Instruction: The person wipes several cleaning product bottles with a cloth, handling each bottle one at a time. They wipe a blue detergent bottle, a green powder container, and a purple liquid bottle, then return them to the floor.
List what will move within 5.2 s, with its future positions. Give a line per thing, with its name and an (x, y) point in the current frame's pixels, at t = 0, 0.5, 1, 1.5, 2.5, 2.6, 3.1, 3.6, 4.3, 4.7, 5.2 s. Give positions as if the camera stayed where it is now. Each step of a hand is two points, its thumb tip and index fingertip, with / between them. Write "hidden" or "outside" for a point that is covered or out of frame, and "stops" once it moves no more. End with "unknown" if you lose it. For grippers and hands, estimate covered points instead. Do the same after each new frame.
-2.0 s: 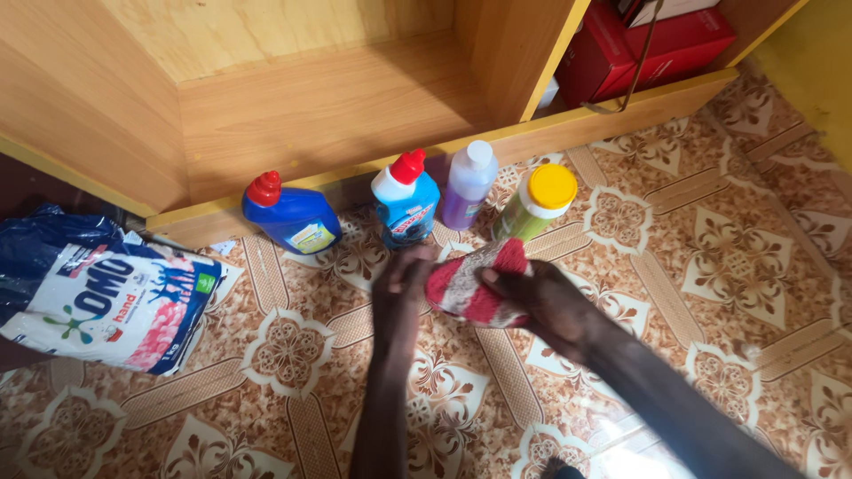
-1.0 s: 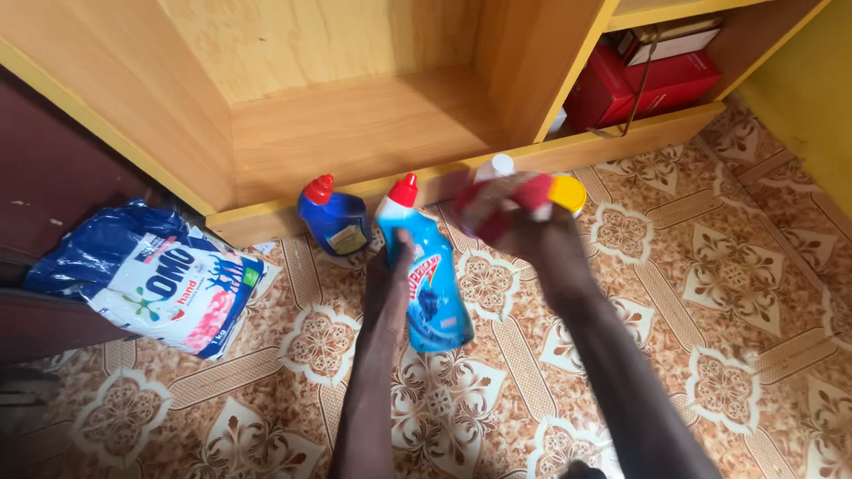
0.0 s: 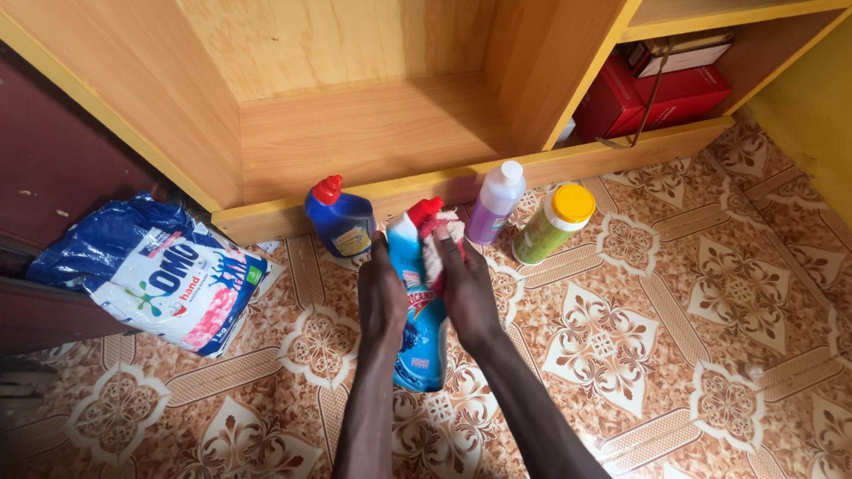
light blue cleaner bottle with red cap: (418, 299) (409, 285) (395, 269) (385, 268) (386, 259) (394, 259) (396, 237) (400, 267) (458, 350) (457, 359) (407, 290)
red and white cloth: (441, 247) (411, 241) (431, 262) (409, 244) (427, 324) (432, 319) (467, 266) (424, 264) (465, 246) (480, 253) (424, 251)
left hand: (376, 233)/(407, 279) (365, 226)/(406, 265) (347, 216)/(374, 221) (349, 231)/(386, 232) (315, 194)/(376, 200) (324, 186)/(389, 192) (393, 218)/(370, 194) (348, 220)/(395, 223) (461, 293)/(464, 318) (459, 303)/(468, 305) (366, 225)/(401, 262)
right hand: (440, 229)/(420, 240) (398, 251)/(439, 210) (444, 254)/(418, 247) (394, 247)/(408, 222) (422, 277)/(385, 295) (429, 279)/(394, 295) (481, 247)/(455, 249) (396, 274)/(406, 245) (464, 252)/(449, 221) (480, 259)/(447, 236) (414, 256)/(431, 226)

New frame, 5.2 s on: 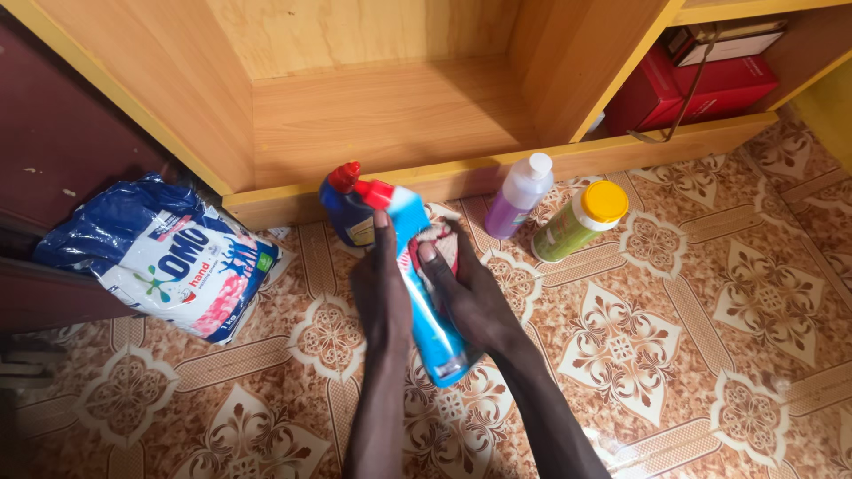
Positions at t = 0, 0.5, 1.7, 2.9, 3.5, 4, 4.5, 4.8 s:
light blue cleaner bottle with red cap: (418, 286) (420, 271) (411, 258) (398, 240) (421, 233) (417, 244) (412, 233) (425, 205)
red and white cloth: (437, 247) (428, 233) (439, 253) (422, 238) (474, 279) (492, 264) (438, 315) (437, 327)
left hand: (378, 220)/(412, 257) (399, 220)/(414, 224) (402, 231)/(409, 230) (398, 229)/(386, 211) (412, 228)/(395, 199) (397, 213)/(394, 194) (414, 216)/(387, 175) (429, 217)/(411, 183)
right hand: (427, 252)/(444, 221) (447, 256)/(440, 211) (447, 264)/(450, 215) (415, 276)/(426, 218) (496, 260)/(468, 252) (510, 248)/(470, 244) (481, 253)/(423, 297) (468, 264)/(422, 307)

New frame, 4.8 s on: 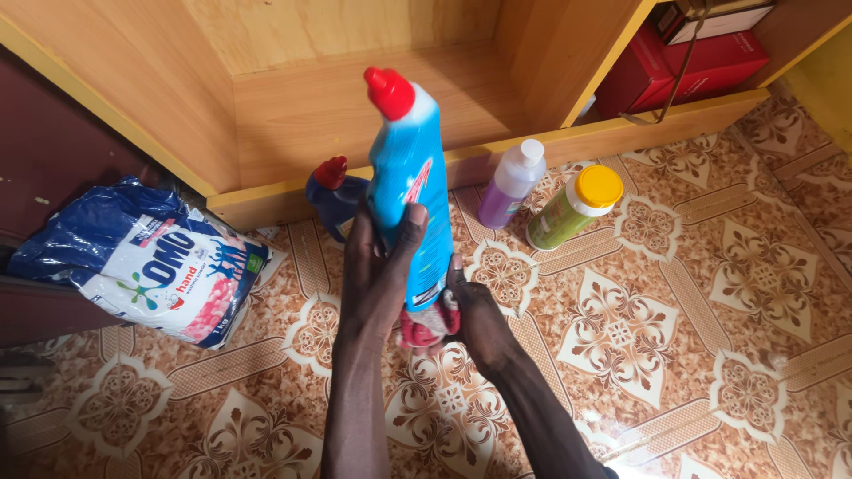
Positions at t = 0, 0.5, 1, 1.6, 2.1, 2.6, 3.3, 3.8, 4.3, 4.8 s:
light blue cleaner bottle with red cap: (411, 200) (389, 191) (358, 198) (377, 236) (416, 248) (437, 277) (473, 326) (468, 330) (501, 273) (484, 250)
red and white cloth: (429, 323) (454, 309) (447, 275) (398, 252) (452, 224) (459, 205) (455, 246) (478, 237) (498, 230) (517, 223)
left hand: (415, 211)/(397, 178) (409, 214)/(383, 174) (371, 210)/(323, 173) (340, 243)/(375, 217) (372, 241)/(412, 223) (399, 258)/(424, 243) (440, 277)/(475, 287) (443, 289)/(478, 312) (505, 288)/(508, 270) (497, 301)/(472, 273)
right hand: (459, 259)/(414, 303) (485, 243)/(437, 259) (456, 252)/(433, 263) (398, 278)/(393, 216) (443, 234)/(462, 207) (448, 226)/(465, 189) (527, 191)/(451, 207) (469, 321)/(436, 254) (500, 226)/(522, 198) (463, 225)/(508, 228)

